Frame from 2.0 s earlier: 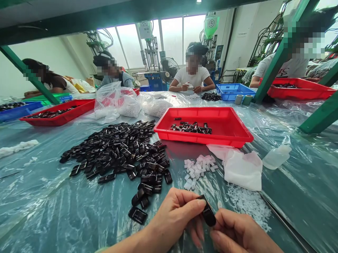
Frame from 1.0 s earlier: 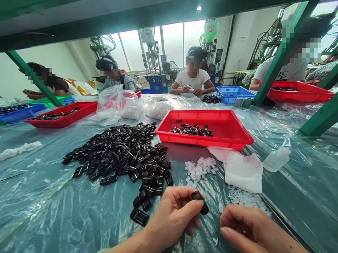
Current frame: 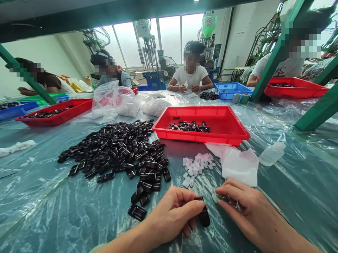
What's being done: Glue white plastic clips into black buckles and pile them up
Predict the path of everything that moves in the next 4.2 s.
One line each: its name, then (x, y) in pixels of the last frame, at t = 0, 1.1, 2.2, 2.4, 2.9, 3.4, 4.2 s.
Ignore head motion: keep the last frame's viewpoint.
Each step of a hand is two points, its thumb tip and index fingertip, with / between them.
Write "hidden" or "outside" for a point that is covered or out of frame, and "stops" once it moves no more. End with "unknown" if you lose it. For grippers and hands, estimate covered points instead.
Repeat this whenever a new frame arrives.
black plastic buckle: (203, 213) (204, 215) (210, 228) (210, 225) (213, 229) (214, 234) (202, 210)
small white oval clip: (215, 198) (213, 193) hidden hidden (213, 205) (212, 204) (219, 213)
left hand: (207, 202)/(203, 218) (211, 206)/(211, 223) (220, 216)/(220, 234) (217, 213)/(219, 229) (222, 220)/(218, 240) (221, 223)/(217, 246) (212, 220)/(213, 219)
right hand: (221, 198)/(216, 201) (221, 191)/(216, 197) (216, 215)/(201, 217) (217, 210)/(211, 220) (215, 207)/(213, 218) (215, 205)/(212, 211) (240, 206)/(253, 221)

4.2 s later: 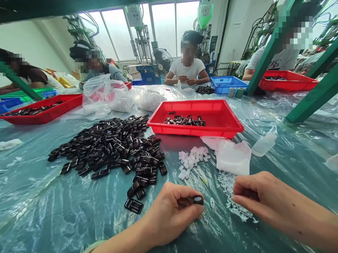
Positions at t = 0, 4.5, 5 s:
black plastic buckle: (196, 201) (204, 214) (206, 214)
left hand: (205, 209)/(207, 208) (223, 230)/(211, 232) (222, 230)/(203, 229)

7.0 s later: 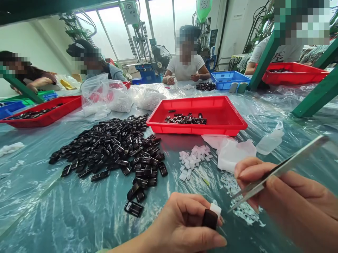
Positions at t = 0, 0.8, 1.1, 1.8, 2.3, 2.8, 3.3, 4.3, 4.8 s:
black plastic buckle: (210, 220) (212, 230) (213, 230) (213, 231) (212, 231) (212, 231) (212, 229) (212, 225) (214, 223)
metal tweezers: hidden (231, 182) (227, 183) (226, 183) (226, 183) (229, 182) (261, 169) (253, 179) (256, 181)
left hand: (231, 250)/(230, 233) (219, 209)/(226, 234) (219, 206)/(227, 233) (218, 209)/(226, 236) (220, 210)/(227, 238) (219, 209)/(227, 232) (219, 213)/(229, 231) (220, 221)/(228, 234) (226, 237)/(234, 242)

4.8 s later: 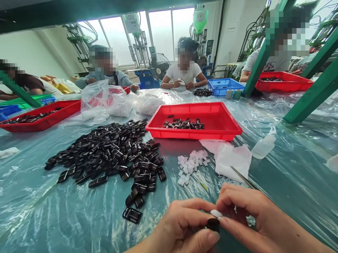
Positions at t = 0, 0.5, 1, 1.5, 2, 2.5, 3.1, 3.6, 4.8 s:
black plastic buckle: (212, 226) (214, 227) (216, 231) (213, 232) (212, 231) (211, 226) (198, 203) (203, 214) (204, 217)
small white oval clip: hidden hidden hidden hidden hidden hidden (213, 212) (211, 203) (210, 203)
white plastic insert: (216, 214) (217, 213) (222, 218) (216, 224) (215, 224) (213, 223) (200, 200) (206, 211) (207, 215)
left hand: (223, 239)/(231, 246) (222, 239)/(232, 249) (227, 244)/outside (224, 242)/outside (225, 240)/outside (223, 236)/(228, 248) (205, 209)/(208, 221) (209, 218)/(215, 231) (205, 225)/(200, 240)
right hand: (219, 215)/(223, 227) (223, 216)/(222, 217) (229, 216)/(224, 218) (224, 222)/(222, 233) (223, 227)/(222, 239) (223, 226)/(221, 236) (221, 206)/(217, 222) (217, 203)/(213, 211) (215, 203)/(202, 204)

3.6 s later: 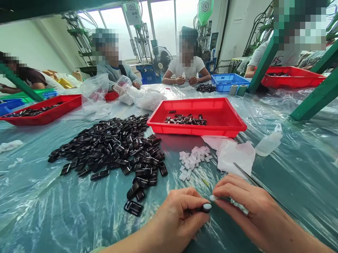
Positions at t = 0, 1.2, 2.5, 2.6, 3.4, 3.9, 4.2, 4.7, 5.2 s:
black plastic buckle: (204, 209) (205, 212) (205, 213) (205, 213) (204, 214) (199, 203) (199, 203) (198, 201) (209, 217)
small white oval clip: (213, 198) (212, 198) (206, 208) (207, 208) (206, 208) hidden hidden hidden (212, 214)
left hand: (210, 213)/(216, 226) (206, 220)/(201, 234) (209, 218)/(212, 235) (210, 219)/(212, 236) (211, 218)/(215, 235) (203, 191)/(201, 214) (202, 189)/(200, 214) (205, 195)/(204, 210) (213, 223)/(221, 236)
right hand: (219, 198)/(215, 206) (218, 199)/(204, 199) (216, 212)/(209, 222) (216, 212)/(209, 223) (217, 215)/(208, 226) (219, 210)/(220, 223) (212, 220)/(212, 239) (213, 215)/(213, 232) (216, 208)/(224, 222)

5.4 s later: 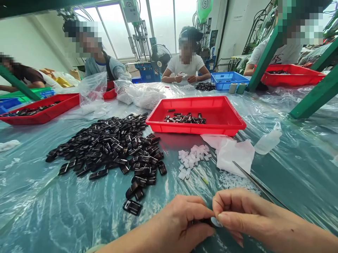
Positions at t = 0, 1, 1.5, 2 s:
black plastic buckle: (211, 222) (212, 229) (211, 225) (198, 203)
small white oval clip: (216, 221) (217, 229) (214, 223) hidden
left hand: (216, 230)/(222, 242) (218, 238)/(207, 250) (217, 235)/(219, 247) (207, 204)/(204, 190)
right hand: (215, 216)/(220, 224) (214, 225)/(222, 229) (212, 215)/(219, 221) (234, 203)/(243, 217)

